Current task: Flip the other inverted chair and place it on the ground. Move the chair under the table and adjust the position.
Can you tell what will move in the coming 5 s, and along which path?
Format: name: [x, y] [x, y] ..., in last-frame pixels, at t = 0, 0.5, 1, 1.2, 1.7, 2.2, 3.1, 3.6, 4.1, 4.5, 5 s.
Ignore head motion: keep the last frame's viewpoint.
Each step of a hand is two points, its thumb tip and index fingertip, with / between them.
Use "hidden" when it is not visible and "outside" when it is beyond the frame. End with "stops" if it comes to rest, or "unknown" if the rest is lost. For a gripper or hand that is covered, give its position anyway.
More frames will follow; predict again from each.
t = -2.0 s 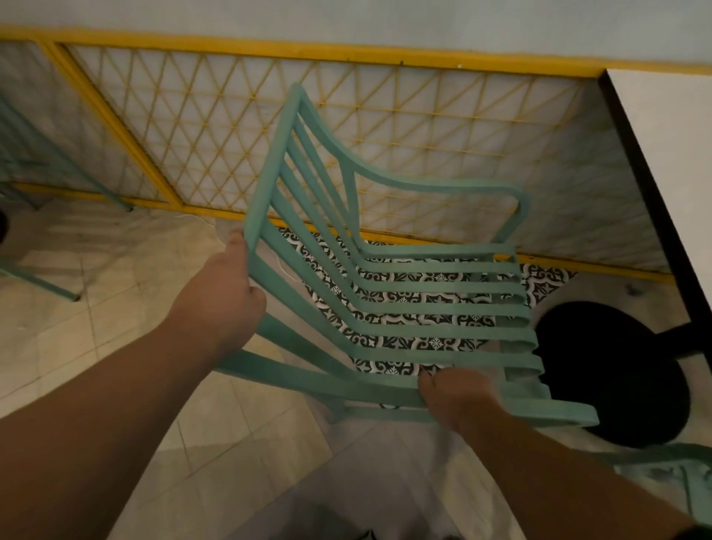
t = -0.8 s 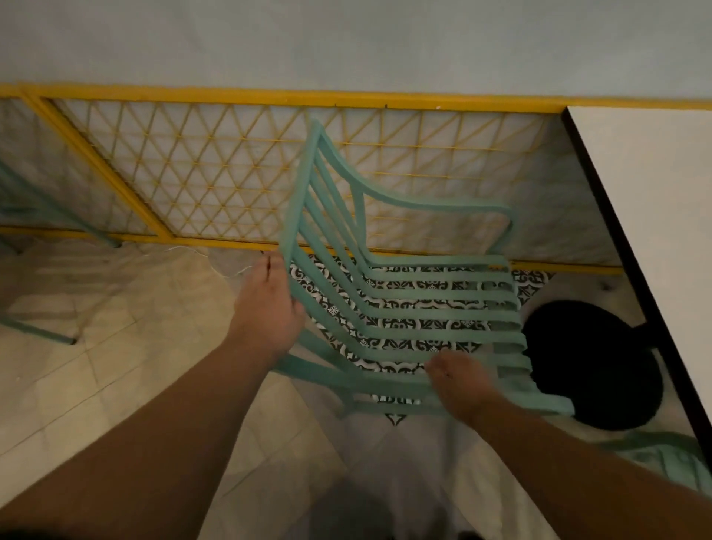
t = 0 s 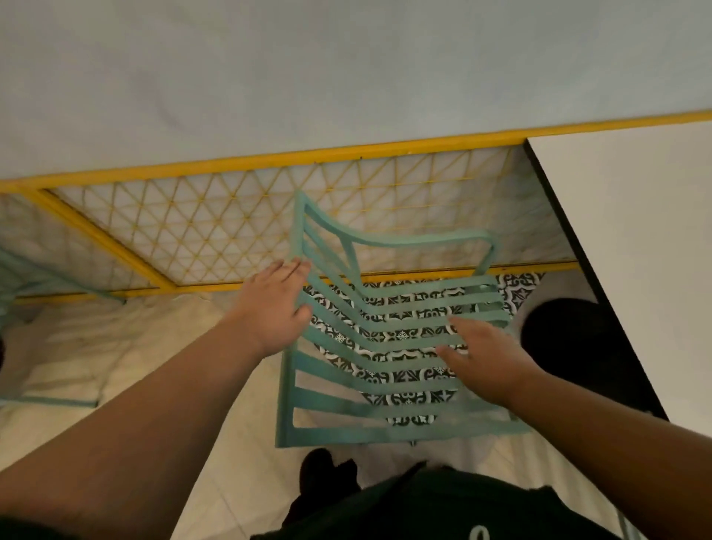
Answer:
mint green slatted armchair: [378, 328] [378, 328] [378, 328] [378, 328] [378, 328] [378, 328] [414, 316] [441, 310] [447, 310] [456, 313] [484, 305]
left hand: [309, 296]/[307, 253] [284, 256]/[297, 222] [328, 234]/[354, 206] [309, 225]/[340, 202] [309, 225]/[342, 204] [316, 223]/[347, 210] [346, 222]/[330, 226] [372, 211]/[356, 216] [374, 220]/[360, 222] [382, 211]/[362, 209] [416, 198]/[396, 196]
right hand: [436, 343]/[451, 313] [393, 325]/[430, 309] [397, 320]/[451, 317] [356, 328]/[411, 339] [320, 328]/[371, 345] [306, 327]/[344, 348] [346, 318]/[329, 346] [378, 305]/[362, 332] [360, 280]/[382, 319] [377, 277]/[372, 316] [417, 259]/[411, 299]

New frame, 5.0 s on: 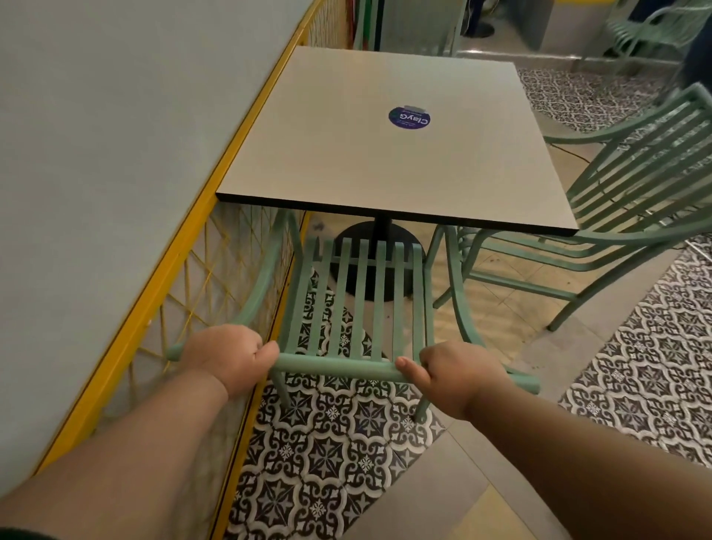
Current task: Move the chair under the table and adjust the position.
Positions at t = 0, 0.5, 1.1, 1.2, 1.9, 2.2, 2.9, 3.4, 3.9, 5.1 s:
mint green slatted armchair: [356, 312] [369, 312] [402, 339] stops
left hand: [271, 334]/[248, 363] [309, 322]/[293, 326] [488, 273]/[482, 236] [508, 281]/[508, 241] outside outside outside outside outside outside
right hand: [393, 359]/[428, 383] [416, 352]/[423, 356] [615, 321]/[623, 284] [654, 341]/[663, 312] outside outside outside outside outside outside

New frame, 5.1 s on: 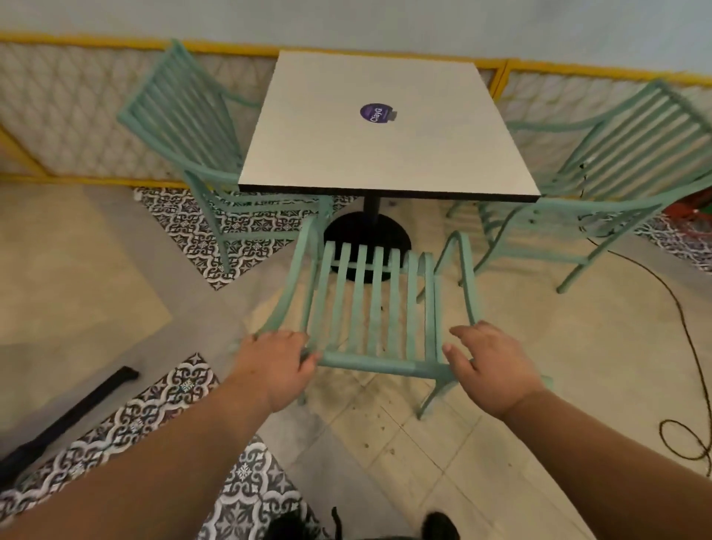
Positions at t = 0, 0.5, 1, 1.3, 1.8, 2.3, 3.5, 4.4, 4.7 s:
mint green slatted armchair: [376, 317] [375, 316] [376, 316] [377, 301] [375, 280] [375, 272] [413, 274] stops
left hand: [318, 351]/[305, 341] [366, 360]/[310, 371] [372, 359]/[315, 365] [382, 331]/[326, 343] [378, 294]/[326, 307] [379, 277]/[328, 290] [403, 174]/[404, 164] outside outside
right hand: [447, 341]/[452, 335] [438, 348]/[463, 375] [433, 345]/[464, 368] [437, 316]/[469, 340] [432, 280]/[463, 304] [432, 264]/[460, 286] [496, 190]/[508, 182] outside outside

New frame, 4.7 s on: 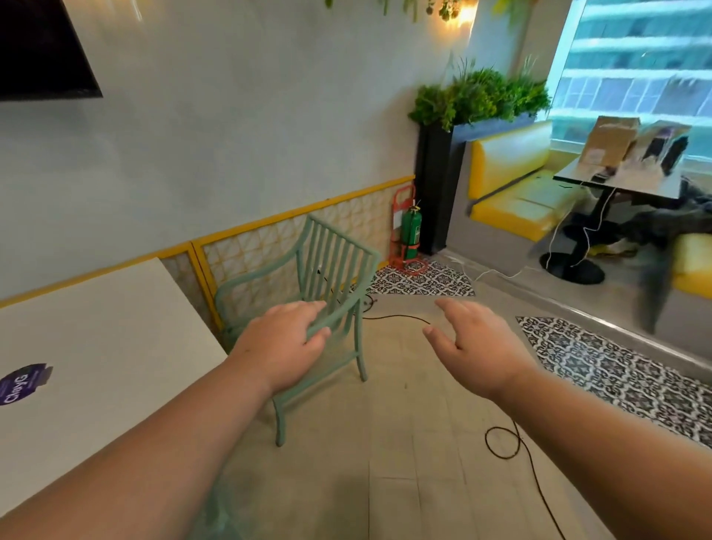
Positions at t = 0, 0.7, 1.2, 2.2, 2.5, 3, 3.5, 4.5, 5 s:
mint green slatted armchair: [311, 306] [311, 306] [311, 306] [311, 306] [311, 306] [311, 306] [303, 306] [271, 314] [259, 318]
left hand: [327, 323]/[325, 295] [369, 233]/[363, 222] [370, 214]/[358, 208] [337, 200]/[322, 203] [342, 208]/[327, 214] [347, 220]/[335, 228] [350, 234]/[350, 253] [325, 240]/[332, 259] [313, 242]/[320, 262]
right hand: [426, 322]/[438, 297] [440, 227]/[445, 217] [424, 197]/[421, 193] [358, 182]/[348, 182] [348, 187]/[338, 187] [333, 203]/[321, 207] [327, 225]/[321, 231] [294, 236]/[300, 235] [283, 238]/[289, 237]

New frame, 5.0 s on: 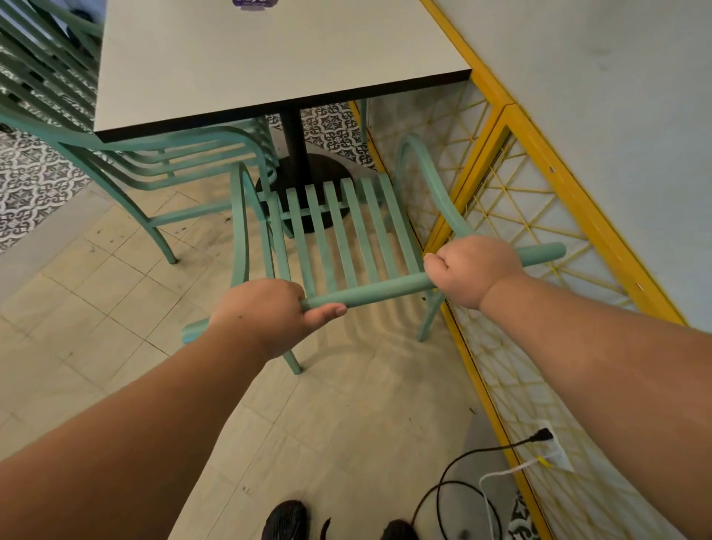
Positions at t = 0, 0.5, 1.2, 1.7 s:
mint green slatted armchair: [343, 243] [341, 240] [340, 240] [341, 222]
left hand: [347, 313]/[291, 322] [350, 308]/[295, 320] [347, 303]/[306, 308] [351, 273]/[311, 276]
right hand: [432, 249]/[456, 279] [427, 244]/[452, 274] [407, 247]/[450, 272] [406, 219]/[446, 243]

